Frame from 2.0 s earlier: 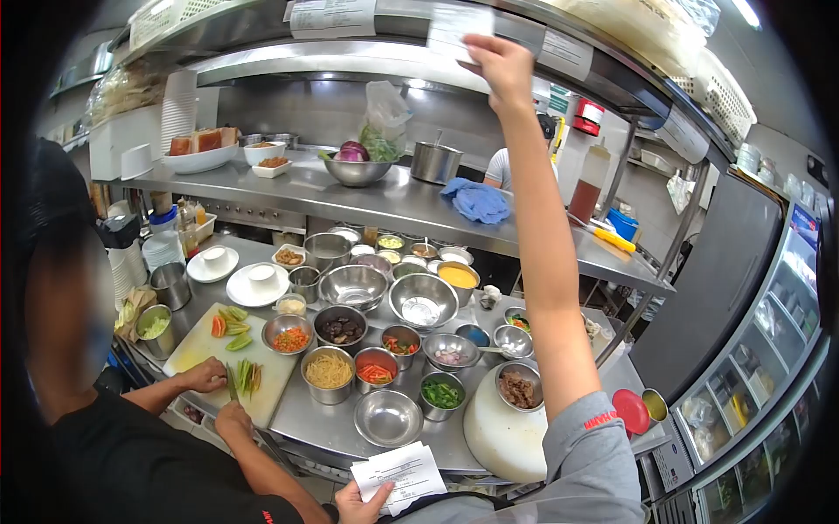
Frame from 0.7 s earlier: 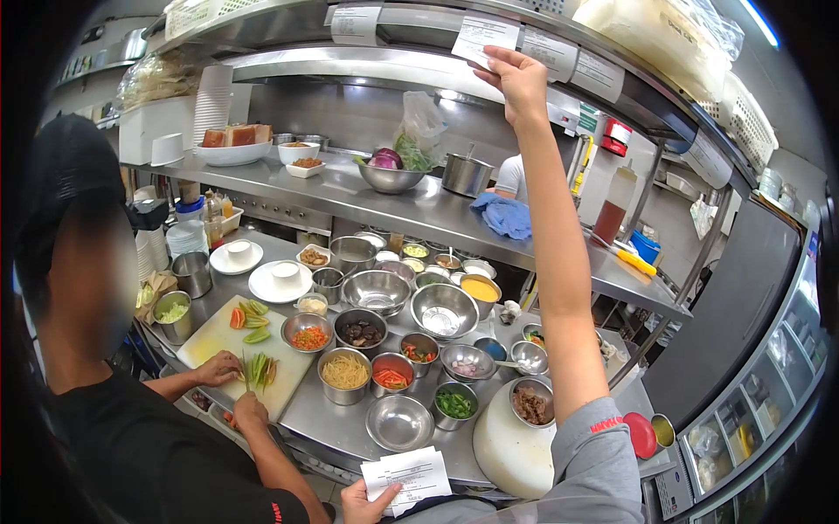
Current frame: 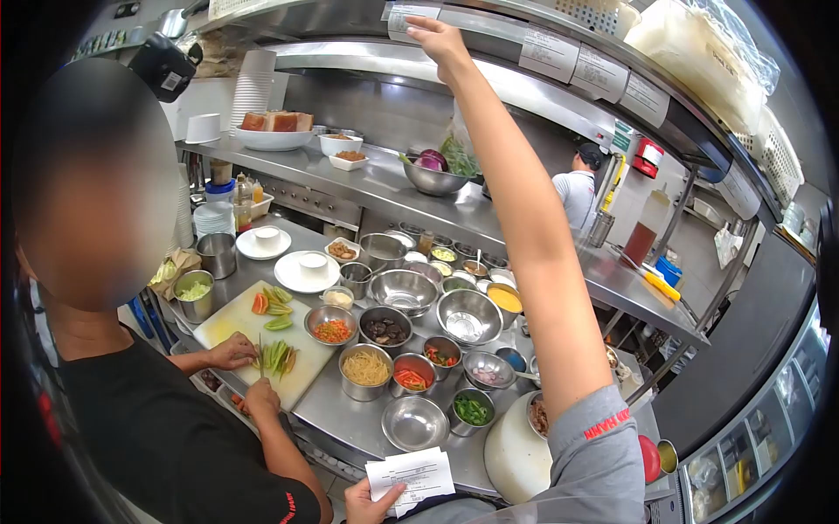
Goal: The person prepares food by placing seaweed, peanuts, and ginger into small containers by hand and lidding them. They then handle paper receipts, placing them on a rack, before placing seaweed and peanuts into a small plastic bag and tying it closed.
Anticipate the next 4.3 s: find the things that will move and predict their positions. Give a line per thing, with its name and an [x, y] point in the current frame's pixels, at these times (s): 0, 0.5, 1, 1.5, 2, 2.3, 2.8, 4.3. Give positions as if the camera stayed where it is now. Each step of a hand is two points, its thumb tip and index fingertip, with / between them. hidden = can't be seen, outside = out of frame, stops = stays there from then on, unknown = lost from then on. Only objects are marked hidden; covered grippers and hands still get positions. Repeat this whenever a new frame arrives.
white paper receipt: [412, 22] [487, 37] [501, 40] stops
white paper receipt: hidden hidden hidden hidden [413, 316] [422, 59] [431, 14] [443, 26]
bunch of white paper receipts: [410, 479] [431, 471] [403, 363] [410, 346] [393, 337] [381, 332] [379, 331] [462, 292]
white paper receipt: hidden hidden hidden hidden [475, 351] [455, 112] [460, 38] [536, 283]
left hand: [400, 486]/[396, 474] [421, 476]/[414, 466] [392, 372]/[384, 360] [393, 356]/[388, 344] [384, 342]/[376, 331] [375, 337]/[367, 327] [371, 332]/[369, 324] [411, 275]/[410, 226]
right hand: [412, 31]/[408, 27] [494, 53]/[488, 42] [475, 188]/[455, 177] [460, 322]/[448, 316] [438, 315]/[428, 305] [436, 68]/[439, 75] [453, 10]/[454, 10] [485, 269]/[477, 267]

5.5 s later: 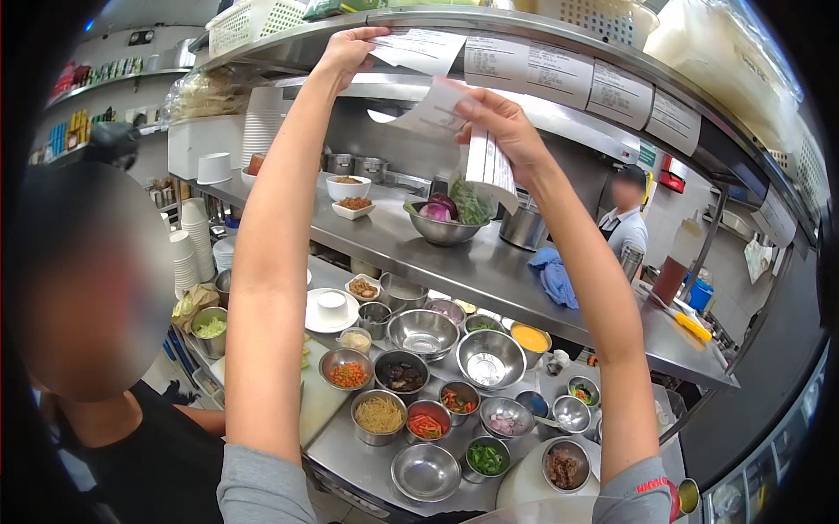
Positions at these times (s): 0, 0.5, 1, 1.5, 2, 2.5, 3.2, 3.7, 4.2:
bunch of white paper receipts: [431, 113] [462, 307] [630, 391] [613, 342] hidden hidden outside hidden hidden
white paper receipt: [489, 168] [568, 298] [697, 391] [656, 477] outside hidden hidden hidden hidden
left hand: [375, 47]/[389, 33] [425, 65]/[399, 70] [438, 79]/[425, 83] [526, 251]/[530, 205] unknown
right hand: [463, 104]/[453, 106] [517, 262]/[506, 267] [676, 370]/[670, 368] [741, 397]/[715, 388] unknown

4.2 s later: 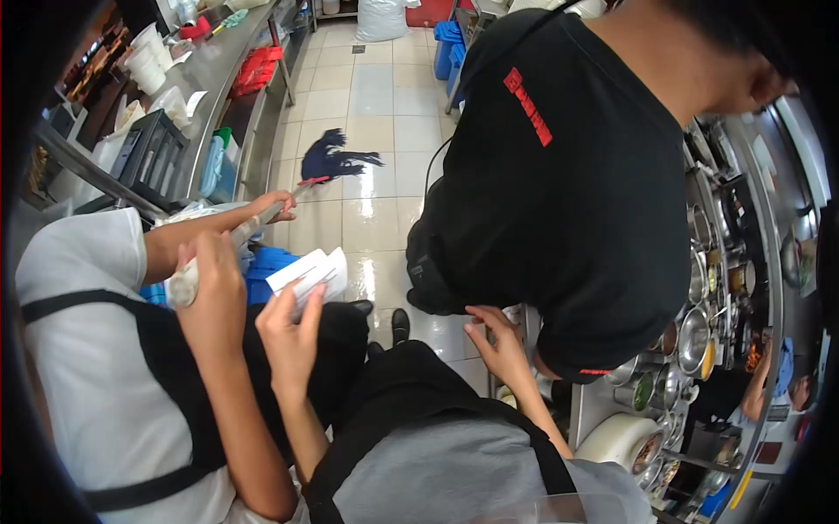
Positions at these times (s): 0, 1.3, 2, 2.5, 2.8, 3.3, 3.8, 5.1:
bunch of white paper receipts: [308, 278] [344, 38] outside outside outside outside outside outside
left hand: [318, 291]/[307, 279] [340, 35]/[342, 41] outside outside outside outside outside outside
right hand: [472, 328]/[474, 309] [593, 204]/[609, 192] [591, 192]/[595, 194] [451, 13]/[449, 15] outside outside outside outside

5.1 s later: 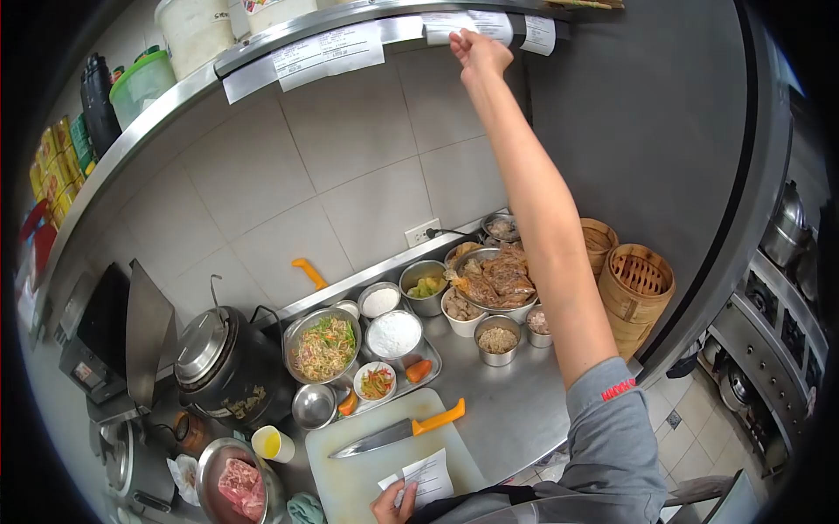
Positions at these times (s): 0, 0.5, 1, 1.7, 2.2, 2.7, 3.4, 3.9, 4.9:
bunch of white paper receipts: [422, 479] [436, 479] [434, 478] [427, 478] [386, 433] [294, 206] [285, 150] [282, 117] [263, 96]
white paper receipt: [353, 47] [352, 45] [430, 70] [408, 35] stops
white paper receipt: [300, 62] [300, 62] [300, 62] [300, 62] [383, 93] [361, 52] [367, 51] [365, 45] [356, 40]
left hand: [411, 486]/[407, 482] [425, 485]/[421, 481] [424, 487]/[421, 483] [418, 482]/[414, 479] [378, 440]/[372, 433] [281, 212]/[282, 211] [268, 154]/[271, 150] [270, 113]/[270, 117] [263, 90]/[262, 87]
right hand: [462, 31]/[472, 34] [359, 50]/[362, 59] [438, 85]/[439, 91] [356, 47]/[360, 63] [396, 98]/[390, 102] [381, 61]/[376, 66] [390, 59]/[391, 63] [376, 46]/[385, 49] [319, 78]/[327, 87]

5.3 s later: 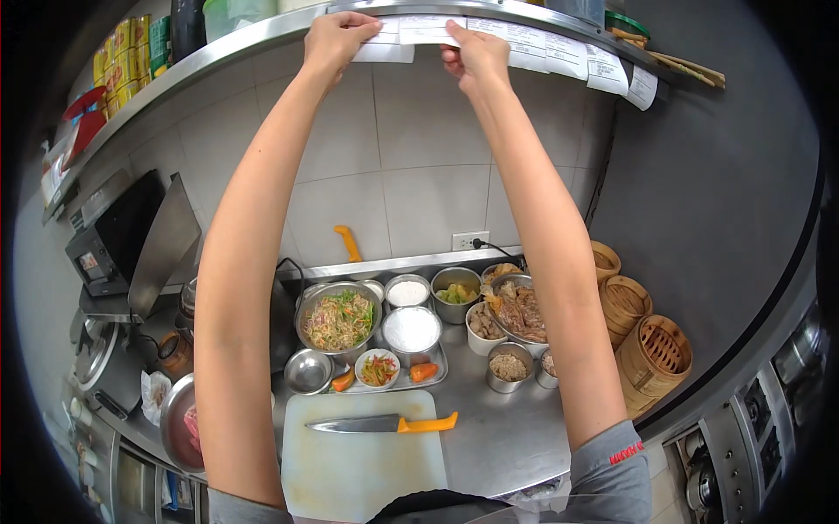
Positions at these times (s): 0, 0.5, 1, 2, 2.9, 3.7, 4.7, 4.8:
bunch of white paper receipts: [380, 39] [247, 75] hidden hidden hidden hidden hidden hidden
white paper receipt: [430, 30] [280, 66] hidden hidden hidden hidden hidden hidden
left hand: [377, 29]/[370, 25] [280, 482]/[292, 462] unknown
right hand: [450, 25]/[448, 37] [249, 228]/[242, 237] unknown

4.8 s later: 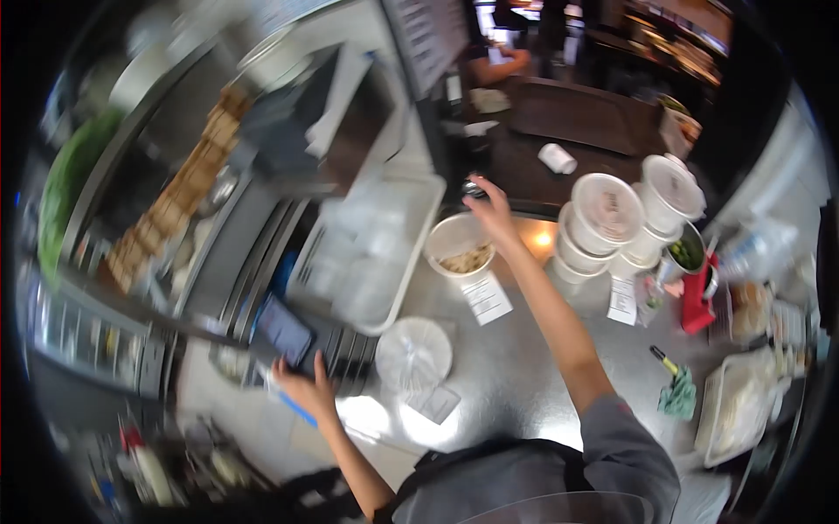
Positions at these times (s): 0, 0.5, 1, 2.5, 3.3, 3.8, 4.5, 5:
small clear plastic cup: hidden hidden hidden [769, 405] [787, 399] [777, 401] [781, 406] [786, 409]
small clear plastic lid: hidden hidden hidden hidden hidden hidden [788, 386] [787, 408]
clear tub of peanuts: [763, 403] [763, 403] [763, 403] [763, 403] [775, 404] [786, 411] [793, 415] [793, 415]
left hand: [316, 355]/[274, 359] [307, 354]/[280, 356] [308, 357]/[277, 337] [752, 416]/[760, 405] [770, 418]/[784, 388] [778, 420]/[787, 395] [783, 408]/[780, 398] [784, 408]/[782, 401]
right hand: [474, 201]/[481, 181] [645, 415]/[646, 397] [701, 449]/[706, 436] [770, 400]/[768, 403] [787, 405]/[789, 397] [778, 412]/[776, 405] [785, 402]/[782, 396] [788, 415]/[791, 409]

